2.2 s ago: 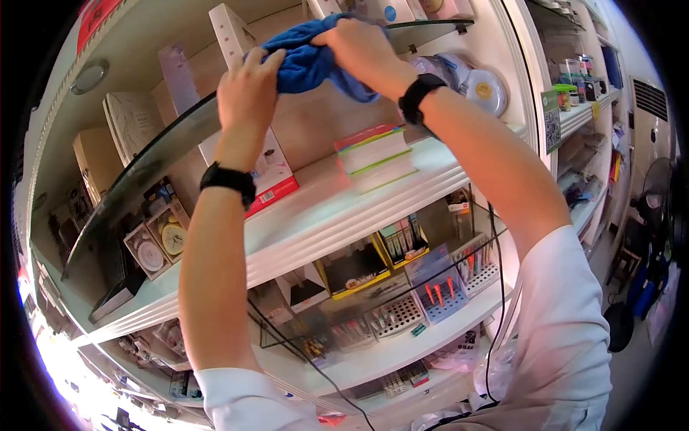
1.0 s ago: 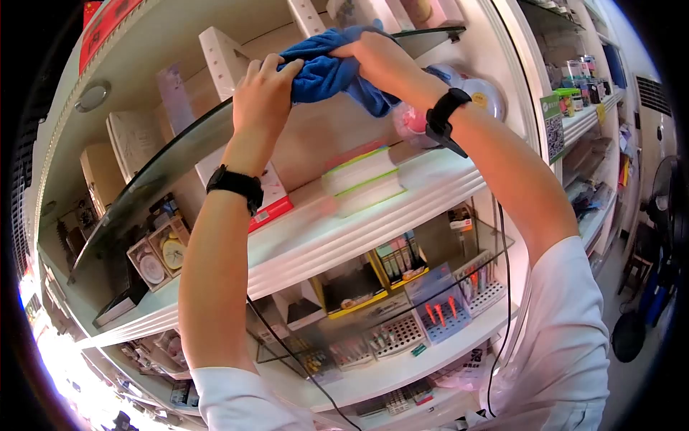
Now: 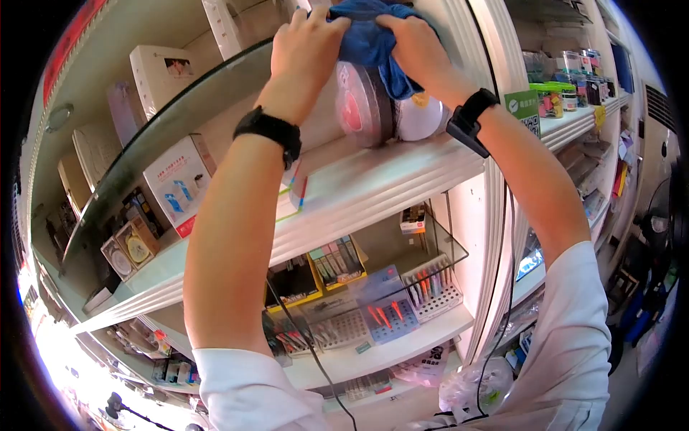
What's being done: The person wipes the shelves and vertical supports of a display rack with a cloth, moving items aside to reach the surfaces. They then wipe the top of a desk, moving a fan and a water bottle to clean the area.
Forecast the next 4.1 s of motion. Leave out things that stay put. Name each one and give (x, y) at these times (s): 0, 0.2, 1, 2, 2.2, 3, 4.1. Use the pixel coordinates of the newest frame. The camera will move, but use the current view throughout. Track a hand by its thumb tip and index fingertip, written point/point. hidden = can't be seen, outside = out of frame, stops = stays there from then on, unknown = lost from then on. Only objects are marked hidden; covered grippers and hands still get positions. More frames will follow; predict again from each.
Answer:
blue cloth: (368, 38) (375, 75) (434, 187) (296, 269) (235, 294) (188, 355) (186, 362)
left hand: (323, 38)/(346, 18) (331, 85)/(347, 60) (412, 218)/(426, 195) (273, 293)/(277, 275) (219, 311)/(218, 296) (187, 358)/(178, 352) (186, 366)/(180, 355)
right hand: (390, 38)/(377, 19) (401, 70)/(381, 53) (435, 201)/(435, 175) (316, 275)/(302, 256) (257, 295)/(239, 279) (192, 366)/(185, 354) (190, 376)/(178, 360)

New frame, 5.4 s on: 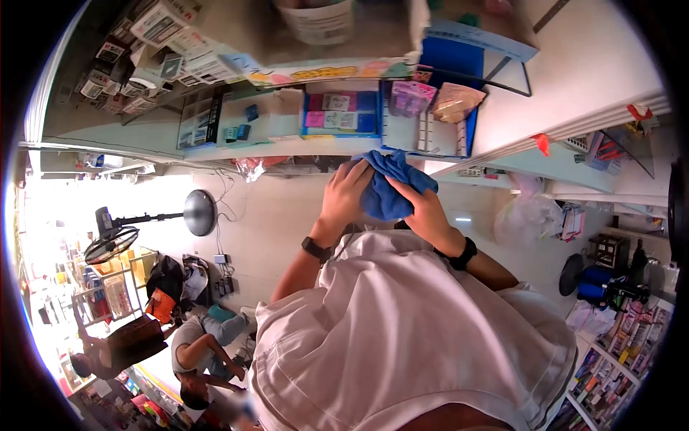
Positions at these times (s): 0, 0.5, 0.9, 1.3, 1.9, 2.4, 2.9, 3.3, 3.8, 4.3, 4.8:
blue cloth: (392, 183) (298, 163) (244, 166) (213, 166) (216, 177) (81, 166) (108, 162) (95, 161) (88, 161) hidden hidden
left hand: (366, 190)/(375, 166) (281, 177)/(284, 156) (233, 177)/(230, 160) (207, 177)/(202, 163) (213, 188)/(206, 168) (85, 167)/(74, 166) (111, 165)/(100, 157) (96, 167)/(85, 159) (92, 167)/(82, 160) unknown
right hand: (405, 202)/(389, 178) (312, 183)/(296, 158) (259, 182)/(246, 167) (223, 179)/(214, 169) (230, 187)/(207, 175) (89, 183)/(72, 169) (114, 170)/(105, 148) (103, 167)/(92, 149) (96, 169)/(80, 154) unknown

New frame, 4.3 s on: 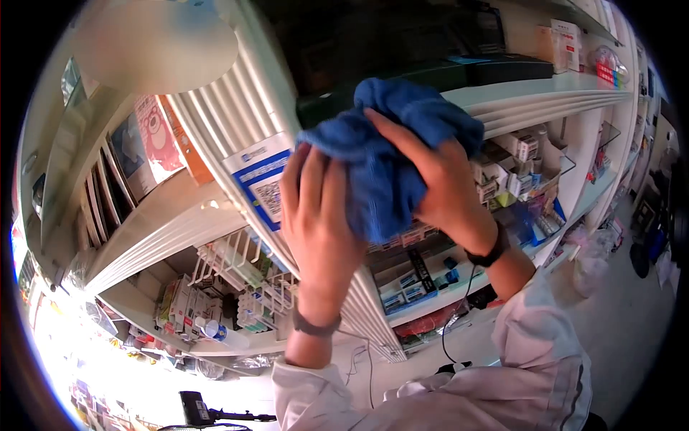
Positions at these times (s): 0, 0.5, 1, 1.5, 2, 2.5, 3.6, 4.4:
blue cloth: (379, 156) (511, 120) (526, 112) (501, 100) (403, 73) (366, 83) (488, 52) (497, 55)
left hand: (355, 194)/(337, 152) (492, 153)/(497, 110) (512, 141)/(518, 97) (471, 123)/(479, 72) (375, 62)/(371, 60) (340, 70)/(328, 69) (470, 45)/(465, 44) (499, 52)/(499, 50)
right hand: (375, 179)/(372, 109) (506, 135)/(515, 92) (525, 122)/(527, 87) (515, 112)/(509, 67) (428, 53)/(416, 52) (384, 65)/(374, 63) (505, 50)/(496, 40) (505, 46)/(491, 39)

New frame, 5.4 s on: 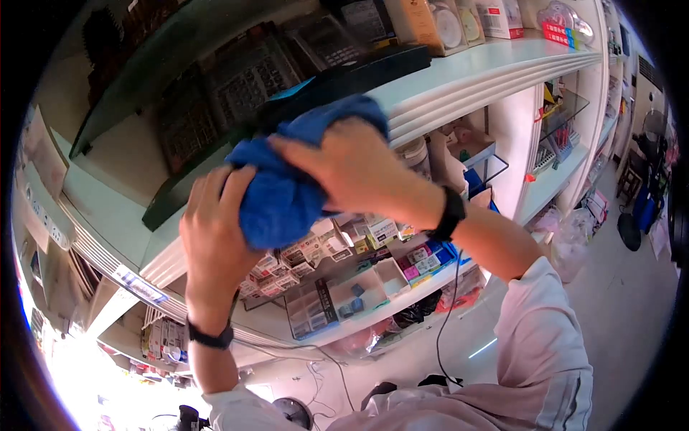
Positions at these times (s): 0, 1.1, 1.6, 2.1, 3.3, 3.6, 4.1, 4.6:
blue cloth: (282, 181) (245, 260) (226, 294) (209, 332) (119, 292) (142, 306) (169, 336) (92, 315)
left hand: (262, 212)/(257, 170) (232, 278)/(229, 272) (220, 313)/(214, 306) (209, 344)/(204, 338) (120, 305)/(110, 296) (141, 316)/(133, 308) (170, 345)/(156, 336) (93, 313)/(81, 308)
right hand: (313, 185)/(279, 139) (264, 246)/(235, 249) (246, 294)/(222, 282) (215, 330)/(203, 327) (127, 286)/(111, 275) (151, 302)/(136, 292) (174, 332)/(155, 322) (96, 315)/(85, 303)

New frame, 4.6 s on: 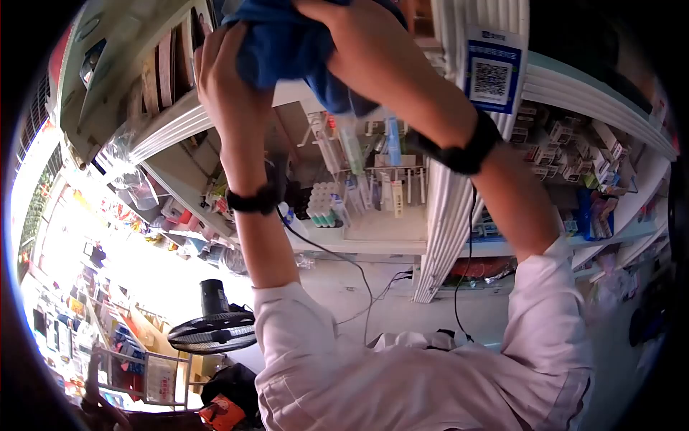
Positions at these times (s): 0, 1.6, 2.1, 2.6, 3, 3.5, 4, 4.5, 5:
blue cloth: (291, 48) hidden hidden (264, 80) (275, 52) (263, 62) (271, 64) (298, 59) (341, 73)

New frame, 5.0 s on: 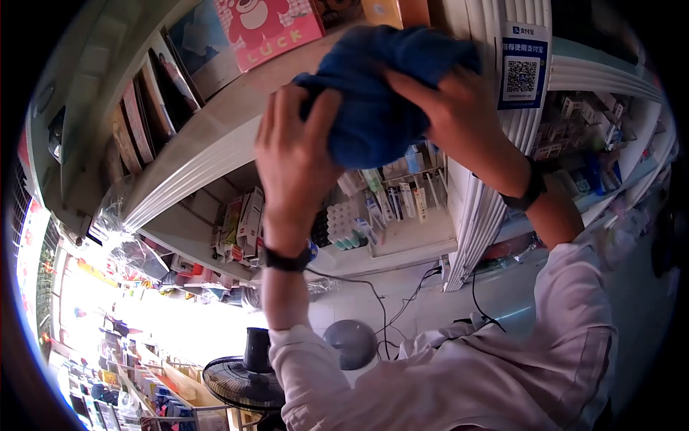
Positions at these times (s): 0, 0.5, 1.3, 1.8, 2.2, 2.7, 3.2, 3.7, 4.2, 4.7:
blue cloth: (371, 95) (323, 117) (201, 162) (208, 163) (175, 176) (132, 201) (127, 205) (149, 174) (271, 102) (218, 124)
left hand: (340, 127)/(338, 96) (303, 137)/(280, 124) (195, 174)/(177, 153) (208, 180)/(181, 147) (175, 180)/(160, 162) (129, 197)/(131, 196) (125, 202)/(126, 199) (148, 169)/(151, 163) (245, 108)/(235, 97) (204, 141)/(199, 121)
right hand: (414, 94)/(377, 70) (361, 139)/(321, 107) (228, 173)/(200, 139) (237, 162)/(222, 145) (192, 177)/(198, 177) (142, 206)/(147, 203) (137, 209)/(141, 207) (160, 186)/(172, 181) (260, 112)/(271, 89) (231, 152)/(233, 117)

